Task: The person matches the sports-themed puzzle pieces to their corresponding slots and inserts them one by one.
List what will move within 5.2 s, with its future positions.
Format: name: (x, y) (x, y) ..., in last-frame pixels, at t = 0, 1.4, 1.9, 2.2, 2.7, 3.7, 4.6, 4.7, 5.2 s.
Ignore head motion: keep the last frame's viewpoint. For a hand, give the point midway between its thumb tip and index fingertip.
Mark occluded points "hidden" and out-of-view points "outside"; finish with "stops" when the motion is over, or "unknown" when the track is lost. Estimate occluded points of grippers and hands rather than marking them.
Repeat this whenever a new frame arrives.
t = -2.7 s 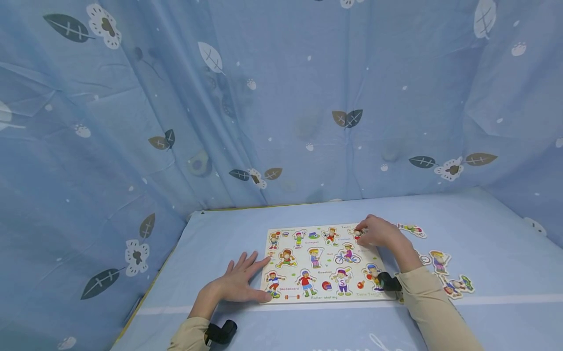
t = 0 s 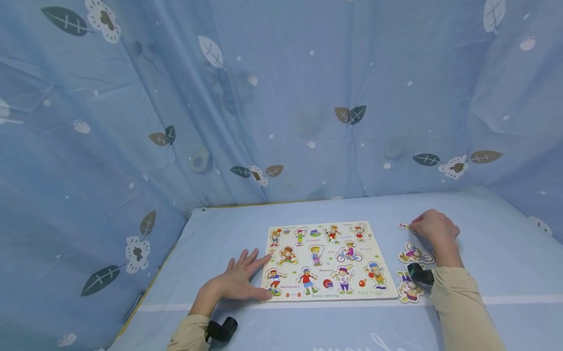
green-shirted athlete puzzle piece: (408, 226) (406, 222) (397, 217) (374, 210) (330, 219) (301, 237) stops
right hand: (413, 230) (407, 220) (397, 216) (373, 210) (326, 215) (298, 244) (293, 244) (293, 243) (297, 238)

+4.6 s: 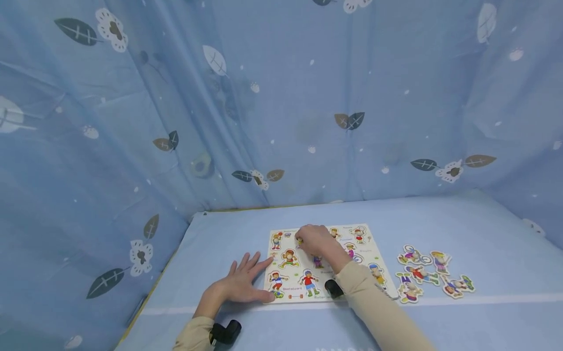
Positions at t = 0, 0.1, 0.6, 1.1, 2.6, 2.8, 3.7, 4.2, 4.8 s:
right hand: (295, 247) (294, 245) (298, 240) (316, 244) (410, 252) (412, 261) (413, 260) (410, 258) (405, 254)

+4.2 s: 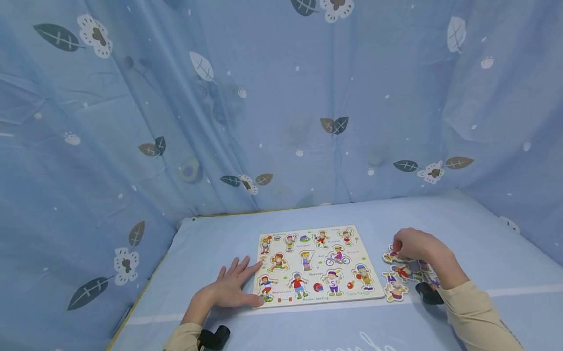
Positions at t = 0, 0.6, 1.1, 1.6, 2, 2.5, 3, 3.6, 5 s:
cyclist puzzle piece: (396, 254) (393, 250) (382, 245) (363, 253) (362, 256) (349, 254) (340, 256) stops
right hand: (396, 257) (390, 253) (378, 247) (359, 255) (360, 262) (348, 258) (340, 254) (336, 255) (413, 242)

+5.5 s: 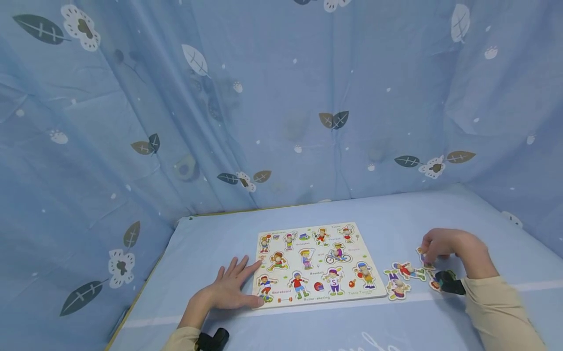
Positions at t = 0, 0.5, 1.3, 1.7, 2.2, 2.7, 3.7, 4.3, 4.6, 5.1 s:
blond child in purple puzzle piece: (425, 255) (419, 245) (371, 237) (350, 238) (336, 242) (317, 249) (308, 258) stops
right hand: (426, 259) (418, 246) (367, 240) (346, 242) (331, 245) (313, 250) (305, 258) stops

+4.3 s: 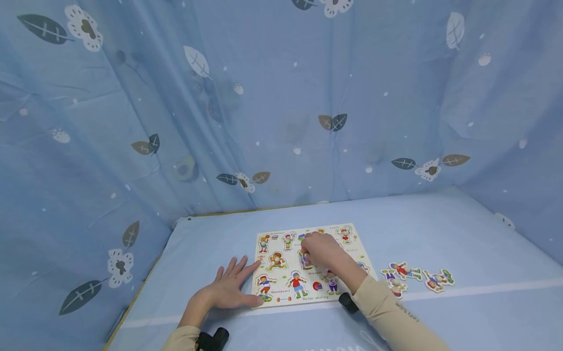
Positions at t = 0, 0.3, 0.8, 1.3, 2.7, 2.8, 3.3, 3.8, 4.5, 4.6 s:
right hand: (303, 258) (302, 258) (301, 260) (302, 262) (340, 262) (345, 261) (376, 255) (403, 267) stops

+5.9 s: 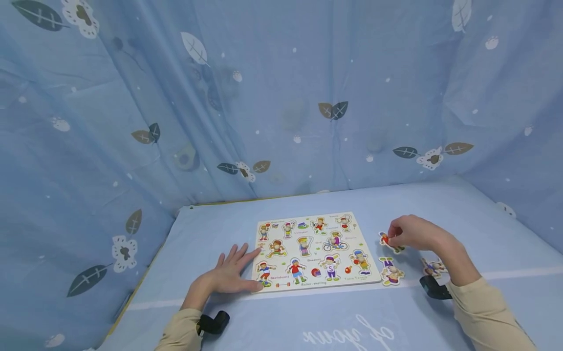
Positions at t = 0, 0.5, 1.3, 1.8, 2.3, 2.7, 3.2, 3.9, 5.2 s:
red-shirted roller skater puzzle piece: (391, 243) (381, 242) (337, 248) (316, 254) (298, 268) stops
right hand: (387, 245) (377, 243) (334, 249) (313, 257) (297, 270) (298, 274) (295, 277) (294, 272) (343, 261)

